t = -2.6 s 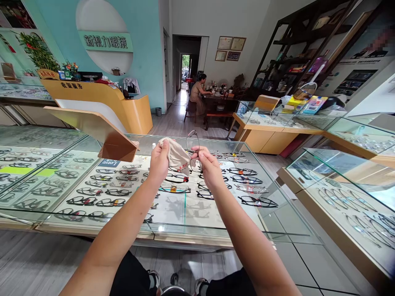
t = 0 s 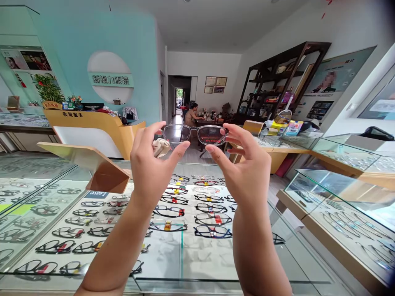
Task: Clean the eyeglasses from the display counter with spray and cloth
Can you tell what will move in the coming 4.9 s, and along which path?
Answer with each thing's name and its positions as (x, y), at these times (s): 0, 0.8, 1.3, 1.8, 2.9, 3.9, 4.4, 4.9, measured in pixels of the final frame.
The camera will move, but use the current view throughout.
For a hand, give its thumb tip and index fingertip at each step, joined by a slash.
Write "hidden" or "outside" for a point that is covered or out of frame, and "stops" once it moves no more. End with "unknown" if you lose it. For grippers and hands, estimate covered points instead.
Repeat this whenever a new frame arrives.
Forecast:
beige cleaning cloth: (160, 147) (163, 151) (160, 150) (160, 149) (160, 150) (159, 152) (152, 149) (160, 151)
left hand: (189, 144)/(168, 126) (186, 146)/(169, 128) (183, 144)/(167, 125) (181, 144)/(167, 126) (181, 145)/(167, 126) (183, 145)/(165, 124) (180, 140)/(159, 117) (188, 143)/(163, 114)
right hand: (208, 146)/(221, 126) (211, 150)/(220, 129) (204, 147)/(213, 134) (205, 148)/(214, 134) (208, 148)/(215, 133) (205, 150)/(210, 137) (210, 146)/(222, 118) (212, 146)/(225, 116)

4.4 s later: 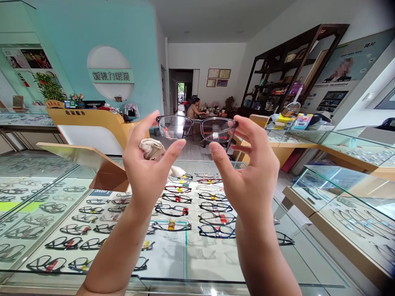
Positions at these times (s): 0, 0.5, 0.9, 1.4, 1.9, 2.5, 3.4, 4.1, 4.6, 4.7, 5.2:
thin-framed eyeglasses: (196, 128) (199, 129) (196, 130) (198, 135) (202, 140) (202, 137) (200, 137) (202, 140) (203, 138) stops
beige cleaning cloth: (152, 149) (161, 150) (162, 149) (164, 160) (168, 163) (166, 155) (167, 154) (168, 161) (170, 153) stops
left hand: (182, 139)/(158, 113) (192, 142)/(163, 109) (192, 142)/(163, 112) (197, 154)/(151, 121) (203, 158)/(155, 126) (198, 150)/(163, 116) (196, 149)/(164, 118) (200, 155)/(157, 124) (199, 148)/(169, 121) (198, 148)/(169, 122) (200, 149)/(173, 123)
right hand: (216, 145)/(230, 112) (218, 145)/(234, 110) (212, 148)/(228, 117) (249, 136)/(243, 123) (253, 132)/(242, 127) (254, 139)/(249, 134) (252, 133)/(245, 132) (252, 137)/(247, 131) (247, 132)/(238, 132) (248, 133)/(238, 132) (249, 133)/(236, 127)

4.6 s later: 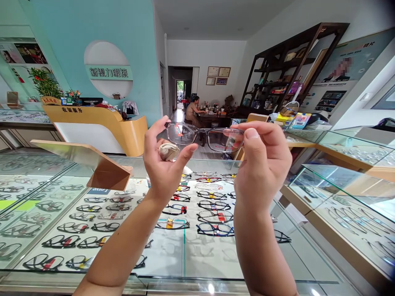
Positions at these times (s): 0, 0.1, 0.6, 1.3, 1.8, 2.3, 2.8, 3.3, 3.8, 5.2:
thin-framed eyeglasses: (202, 136) (203, 136) (204, 135) (195, 148) (197, 153) (204, 140) (242, 184) (252, 186) (246, 180) (244, 175)
beige cleaning cloth: (169, 151) (169, 151) (171, 152) (175, 158) (170, 157) (175, 161) (215, 183) (239, 180) (213, 171) (215, 170)
left hand: (198, 146)/(167, 118) (198, 146)/(168, 119) (199, 147)/(172, 120) (196, 156)/(185, 124) (199, 164)/(189, 127) (196, 152)/(193, 152) (241, 187)/(229, 186) (242, 189)/(237, 188) (239, 187)/(238, 183) (239, 182)/(237, 179)
right hand: (247, 129)/(239, 130) (249, 131)/(239, 130) (249, 131)/(236, 125) (205, 150)/(202, 154) (203, 156)/(200, 161) (210, 149)/(206, 150) (257, 202)/(248, 197) (289, 204)/(293, 216) (280, 205)/(283, 215) (279, 206)/(280, 216)

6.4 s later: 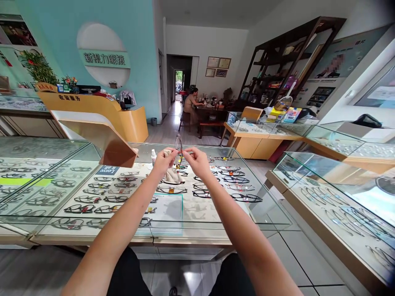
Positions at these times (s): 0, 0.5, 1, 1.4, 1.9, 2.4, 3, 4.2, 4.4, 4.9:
thin-framed eyeglasses: (179, 151) (180, 154) (181, 152) (185, 154) (187, 153) (184, 156) (180, 156) (199, 145) stops
beige cleaning cloth: (171, 172) (171, 164) (173, 163) (176, 162) (178, 162) (176, 161) (178, 161) (176, 164) stops
left hand: (180, 150)/(176, 153) (179, 156)/(177, 158) (177, 154)/(176, 157) (182, 157)/(179, 160) (183, 159)/(180, 162) (179, 155)/(176, 157) (181, 158)/(179, 159) (163, 154)/(155, 147) (158, 156)/(149, 151) (161, 154)/(158, 151)
right hand: (183, 153)/(183, 156) (180, 159)/(182, 164) (188, 155)/(188, 159) (190, 153)/(199, 148) (185, 156)/(195, 147) (193, 159)/(194, 144) (177, 166)/(177, 157) (188, 155)/(186, 152) (190, 154)/(186, 152) (191, 152)/(185, 153)

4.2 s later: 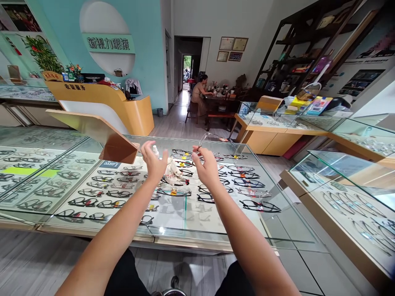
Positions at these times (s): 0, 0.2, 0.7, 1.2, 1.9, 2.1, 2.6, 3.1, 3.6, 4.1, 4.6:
thin-framed eyeglasses: (207, 142) (207, 142) (206, 144) (198, 149) (183, 159) (190, 153) (192, 153) (193, 152) (194, 150) (199, 148) (205, 144)
small white spray bottle: (156, 152) (154, 152) (156, 147) (160, 156) (170, 162) (172, 162) (176, 165) (155, 150) (151, 153) (154, 154) (154, 154)
left hand: (165, 151)/(156, 143) (160, 152)/(151, 146) (163, 150)/(160, 148) (150, 139)/(163, 163) (171, 150)/(175, 163) (174, 152)/(175, 165) (180, 158)/(176, 169) (159, 154)/(157, 152) (155, 155)/(148, 147) (179, 165)/(169, 170) (172, 157)/(171, 150)
right hand: (194, 154)/(191, 150) (195, 153)/(191, 150) (196, 151)/(190, 152) (189, 156)/(183, 160) (179, 163)/(174, 169) (188, 155)/(180, 161) (190, 153)/(182, 158) (193, 153)/(185, 157) (196, 151)/(187, 155) (199, 149)/(190, 152) (205, 146)/(195, 148)

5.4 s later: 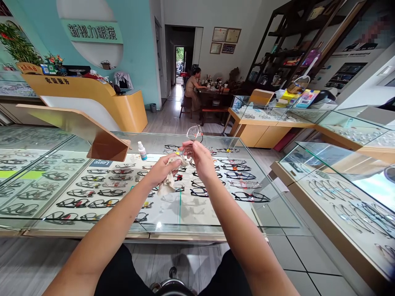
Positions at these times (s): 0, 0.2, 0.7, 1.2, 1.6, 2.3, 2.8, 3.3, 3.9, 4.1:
thin-framed eyeglasses: (192, 141) (192, 141) (192, 141) (192, 142) (193, 141) (185, 145) (181, 147) (185, 146) (190, 144) (189, 143)
beige cleaning cloth: (171, 173) (170, 173) (169, 174) (168, 175) (161, 169) hidden (152, 164) (157, 161) (162, 159) (161, 159)
left hand: (183, 160)/(179, 164) (183, 160)/(180, 163) (184, 161)/(180, 166) (183, 160)/(181, 163) (171, 148)/(170, 151) (157, 140)/(155, 144) (161, 141)/(156, 148) (160, 140)/(157, 146) (168, 147)/(159, 151) (170, 149)/(160, 153)
right hand: (192, 142)/(182, 146) (193, 142)/(183, 145) (193, 142)/(183, 145) (192, 142)/(183, 146) (193, 141)/(184, 145) (184, 147)/(176, 152) (181, 149)/(173, 156) (184, 148)/(176, 152) (188, 145)/(180, 149) (188, 145)/(180, 149)

